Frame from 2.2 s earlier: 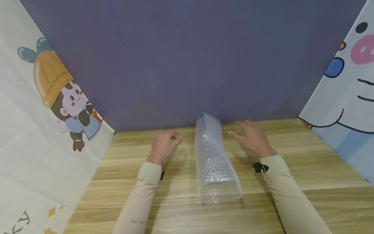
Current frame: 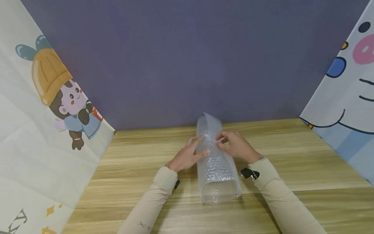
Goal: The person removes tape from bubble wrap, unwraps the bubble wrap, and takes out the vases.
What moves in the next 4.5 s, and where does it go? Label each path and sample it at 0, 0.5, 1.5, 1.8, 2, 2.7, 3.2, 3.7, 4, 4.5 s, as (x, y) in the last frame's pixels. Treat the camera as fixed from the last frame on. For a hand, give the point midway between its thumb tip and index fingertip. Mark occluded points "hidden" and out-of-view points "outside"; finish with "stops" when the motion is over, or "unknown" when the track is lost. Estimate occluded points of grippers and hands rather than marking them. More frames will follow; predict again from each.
clear bubble wrap sheet: (216, 162) (216, 162) (215, 162) (215, 162) (215, 162) (215, 162) (218, 162) (222, 161) (224, 162) (226, 161)
right hand: (218, 143) (218, 143) (220, 140) (221, 140) (222, 140) (221, 140) (231, 139) (239, 141) (242, 140) (246, 140)

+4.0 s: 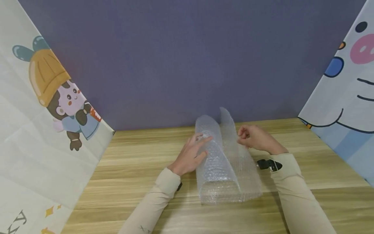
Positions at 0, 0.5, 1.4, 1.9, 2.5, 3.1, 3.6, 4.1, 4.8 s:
left hand: (212, 145) (211, 148) (212, 149) (208, 148) (205, 149) (205, 148) (207, 147) (206, 146) (220, 160)
right hand: (242, 140) (246, 140) (249, 143) (250, 144) (252, 146) (234, 153) stops

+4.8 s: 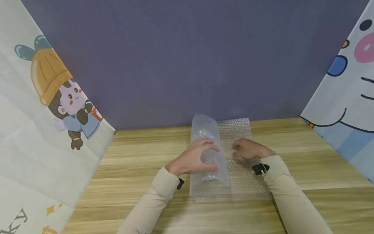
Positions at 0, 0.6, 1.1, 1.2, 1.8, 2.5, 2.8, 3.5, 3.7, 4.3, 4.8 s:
clear bubble wrap sheet: (227, 161) (226, 161) (226, 161) (226, 161) (225, 161) (224, 160) (222, 160) (220, 161) (218, 161) (216, 160) (214, 161)
left hand: (221, 160) (222, 172) (216, 166) (215, 164) (211, 152) (200, 143) (195, 146) (192, 143) (189, 143) (179, 149) (178, 151)

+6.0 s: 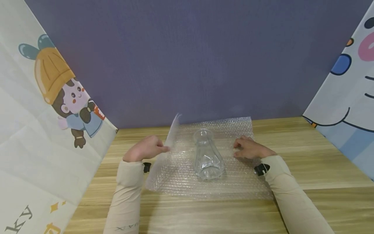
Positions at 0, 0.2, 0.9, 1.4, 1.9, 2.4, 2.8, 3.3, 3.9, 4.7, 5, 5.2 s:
left hand: (164, 151) (161, 151) (161, 146) (172, 149) (185, 150) (191, 155) unknown
right hand: (236, 153) (237, 153) (236, 153) (236, 153) (236, 153) (236, 153) (236, 153) (236, 153) (230, 147) (217, 145) (214, 145) (212, 145)

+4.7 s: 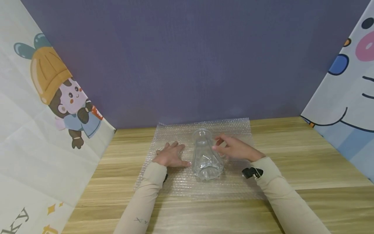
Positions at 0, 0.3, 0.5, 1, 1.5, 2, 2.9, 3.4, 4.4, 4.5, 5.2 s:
clear glass vase: (206, 156) (206, 156) (206, 156) (206, 156) (206, 156) (206, 156) (206, 156) (206, 156) (208, 147) (208, 146) (210, 143)

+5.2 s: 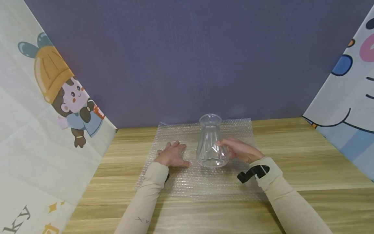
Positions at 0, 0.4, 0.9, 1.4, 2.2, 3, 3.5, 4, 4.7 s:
clear glass vase: (212, 143) (213, 141) (215, 140) (216, 140) (222, 140) (228, 136) (233, 134) (239, 132) (247, 128)
right hand: (217, 143) (217, 143) (218, 142) (219, 141) (224, 137) (231, 135) (235, 132) (241, 129) (250, 123)

